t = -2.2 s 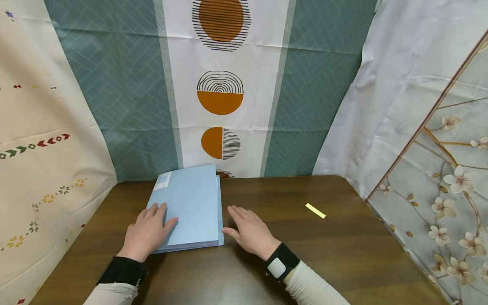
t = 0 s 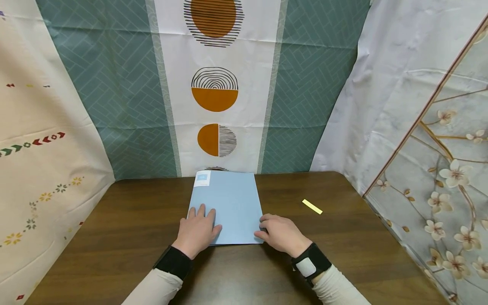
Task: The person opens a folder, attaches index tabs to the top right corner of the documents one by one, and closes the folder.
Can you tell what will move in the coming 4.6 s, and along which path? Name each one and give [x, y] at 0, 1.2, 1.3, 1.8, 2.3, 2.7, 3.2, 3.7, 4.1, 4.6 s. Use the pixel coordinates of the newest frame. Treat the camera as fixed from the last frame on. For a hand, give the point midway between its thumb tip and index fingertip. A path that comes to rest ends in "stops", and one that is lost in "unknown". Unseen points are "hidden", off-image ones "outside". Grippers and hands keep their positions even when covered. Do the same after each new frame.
light blue folder with clipped documents: [224, 207] [231, 212] [232, 213] [231, 214] [231, 213] [232, 209] [230, 207] [227, 208] [226, 209] [217, 206]
left hand: [213, 221] [229, 239] [232, 241] [236, 245] [239, 240] [234, 231] [216, 216] [199, 201] [193, 198] [186, 196]
right hand: [257, 236] [260, 233] [260, 232] [260, 234] [263, 227] [266, 218] [260, 235] stops

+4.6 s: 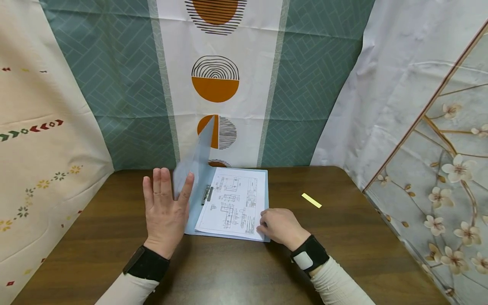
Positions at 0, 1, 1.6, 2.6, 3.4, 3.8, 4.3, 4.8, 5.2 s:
light blue folder with clipped documents: [216, 198] [197, 203] [196, 207] [194, 214] [191, 218] stops
left hand: [185, 187] [177, 215] [190, 229] [207, 221] [206, 227] [205, 226] stops
right hand: [258, 230] [260, 231] [262, 230] [261, 230] [260, 233] [260, 232] [268, 220] [299, 209] [306, 205]

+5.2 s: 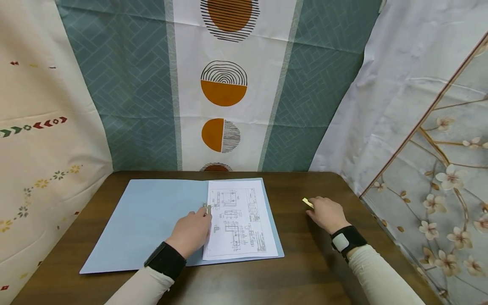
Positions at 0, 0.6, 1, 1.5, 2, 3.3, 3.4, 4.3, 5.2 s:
yellow index tab pad: [309, 203] [310, 203] [310, 204] [311, 205] [310, 206] [257, 211] [254, 211] [243, 213] [242, 211]
left hand: [206, 224] [207, 224] [207, 225] [207, 225] [207, 225] [237, 214] stops
right hand: [307, 209] [313, 209] [314, 210] [315, 209] [314, 209] [260, 210] [257, 211] [245, 212] [244, 211]

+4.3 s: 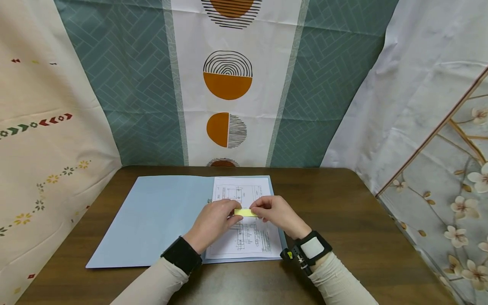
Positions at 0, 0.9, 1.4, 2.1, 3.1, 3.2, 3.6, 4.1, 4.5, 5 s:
yellow index tab pad: [246, 213] [244, 211] [247, 213] [249, 216] [244, 220] [243, 219] [242, 220] [245, 248] [247, 274] [243, 278]
single yellow index tab: hidden hidden [245, 211] [246, 211] [246, 205] [248, 202] [257, 202] stops
left hand: [240, 216] [238, 215] [240, 218] [243, 219] [240, 219] [238, 219] [235, 220] [235, 248] [236, 271] [231, 275]
right hand: [249, 211] [247, 210] [248, 209] [246, 208] [250, 201] [251, 200] [260, 200] stops

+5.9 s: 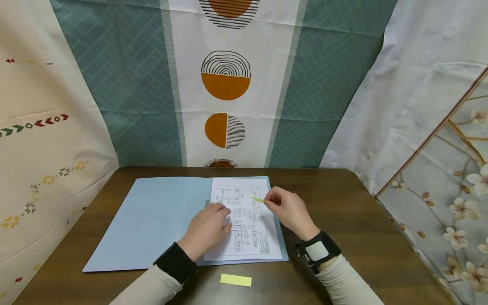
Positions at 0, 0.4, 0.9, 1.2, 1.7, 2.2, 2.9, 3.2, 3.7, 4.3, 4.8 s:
single yellow index tab: [259, 200] [258, 202] [262, 200] [264, 194] [262, 187] [262, 184] [262, 182] [262, 182] stops
left hand: [227, 221] [223, 217] [221, 223] [220, 226] [220, 228] [220, 228] [221, 227] [221, 227] [221, 227] [221, 226] [236, 211]
right hand: [263, 203] [262, 203] [265, 201] [267, 196] [266, 187] [266, 182] [266, 179] [265, 181] [267, 184] stops

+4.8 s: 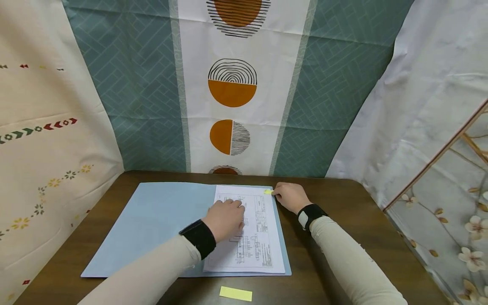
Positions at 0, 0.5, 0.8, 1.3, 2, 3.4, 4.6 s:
left hand: [239, 219] [264, 209] [266, 207] [267, 204] [268, 203] [258, 203] [264, 261]
right hand: [273, 196] [273, 196] [272, 196] [272, 196] [272, 196] [272, 200] [278, 248]

